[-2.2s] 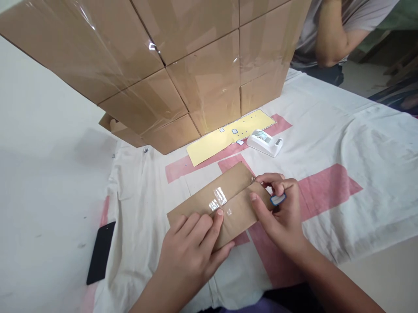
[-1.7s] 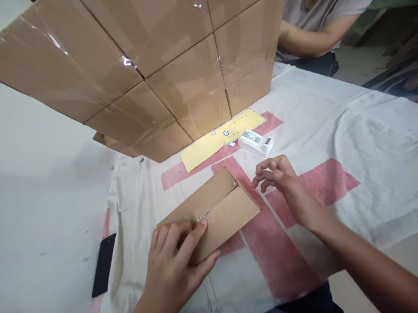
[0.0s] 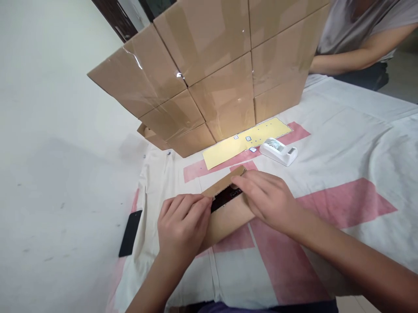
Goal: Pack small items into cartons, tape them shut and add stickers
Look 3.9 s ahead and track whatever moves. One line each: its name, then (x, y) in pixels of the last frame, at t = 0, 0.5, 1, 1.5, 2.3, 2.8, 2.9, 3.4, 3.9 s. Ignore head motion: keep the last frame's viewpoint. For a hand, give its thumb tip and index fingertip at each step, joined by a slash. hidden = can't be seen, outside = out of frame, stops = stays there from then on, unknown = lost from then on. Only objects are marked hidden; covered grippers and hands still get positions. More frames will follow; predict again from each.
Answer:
long brown carton: (224, 210) (226, 209) (225, 209) (216, 206) (211, 206) (209, 207) (208, 206) (210, 207) (208, 210)
left hand: (204, 201)/(210, 203) (212, 214)/(219, 216) (215, 216)/(221, 215) (197, 216)/(200, 220) (195, 216)/(195, 211) (206, 235)/(206, 225) (206, 237)/(206, 224) (212, 250)/(210, 228) (187, 220)/(188, 218)
right hand: (246, 184)/(228, 186) (248, 177)/(237, 168) (251, 179)/(239, 170) (249, 177)/(238, 167) (227, 185)/(213, 178) (223, 186)/(214, 184) (224, 187)/(211, 186) (224, 190)/(209, 186) (222, 191)/(208, 185)

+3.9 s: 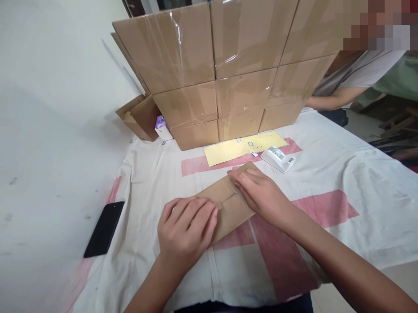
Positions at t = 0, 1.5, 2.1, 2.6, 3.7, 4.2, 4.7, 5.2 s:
long brown carton: (224, 203) (217, 194) (233, 198) (232, 196) (223, 195) (226, 196) stops
blue-edged white sticker: hidden (287, 163) (278, 171) (280, 179) (250, 205) (245, 203) stops
left hand: (211, 210)/(216, 208) (206, 214)/(216, 198) (230, 179)/(239, 177) (197, 176)/(200, 175) (206, 190)/(205, 193) (208, 190)/(201, 186) (208, 193)/(207, 192) (206, 200)/(208, 198)
right hand: (243, 185)/(229, 179) (285, 161)/(285, 175) (278, 168)/(273, 179) (276, 180)/(272, 184) (243, 205)/(238, 187) (241, 204)/(238, 186) (241, 204)/(239, 188) (242, 204)/(239, 189)

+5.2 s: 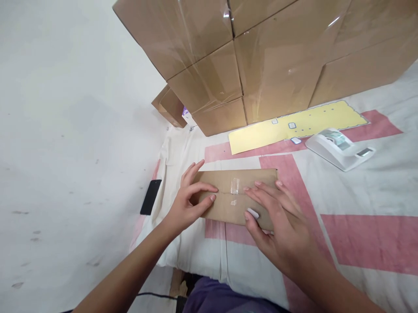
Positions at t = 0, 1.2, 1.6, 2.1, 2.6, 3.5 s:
blue-edged white sticker: (253, 213) (290, 192) (287, 193) (282, 202) (282, 201) (277, 199)
right hand: (251, 210)/(247, 192) (292, 188)/(284, 181) (287, 189)/(282, 192) (278, 199)/(281, 202) (278, 197)/(282, 202) (281, 203)/(281, 194)

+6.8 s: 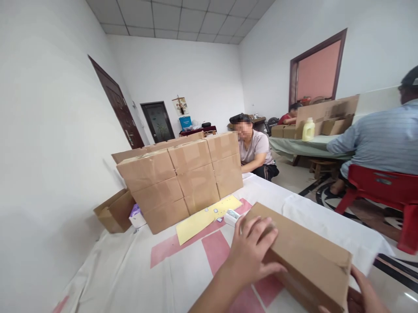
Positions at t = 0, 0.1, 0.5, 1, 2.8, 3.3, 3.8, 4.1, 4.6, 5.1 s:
long brown carton: (297, 255) (306, 246) (271, 190) (242, 179) hidden hidden hidden hidden hidden hidden
brown carton with notched flaps: (116, 211) (116, 211) (116, 211) (116, 211) (119, 243) (125, 267) (137, 309) outside stops
purple tissue pack: (137, 217) (137, 217) (137, 217) (137, 217) (153, 254) (235, 209) (190, 248) (170, 277) (163, 264) outside
left hand: (285, 268)/(276, 230) (291, 258)/(285, 228) (213, 254)/(215, 260) (92, 283)/(94, 294) (127, 286)/(77, 279) unknown

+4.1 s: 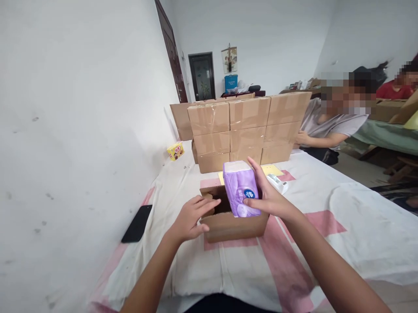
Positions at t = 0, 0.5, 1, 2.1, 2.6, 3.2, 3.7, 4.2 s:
brown carton with notched flaps: (232, 217) (225, 220) (224, 221) (227, 210) (231, 214) (236, 213) stops
purple tissue pack: (242, 189) (233, 182) (216, 205) (227, 209) hidden hidden hidden hidden
left hand: (208, 229)/(217, 203) (207, 219)/(197, 216) (205, 222)/(194, 216) (213, 235)/(198, 204) (204, 213)/(193, 192) (234, 229)/(226, 204) (229, 227)/(226, 205) (229, 228)/(226, 207)
right hand: (243, 199)/(247, 157) (239, 194)/(232, 160) (230, 210)/(205, 209) (269, 207)/(257, 202) (257, 206)/(262, 190) (277, 193)/(270, 191) (279, 177)/(282, 182) (274, 180)/(279, 180)

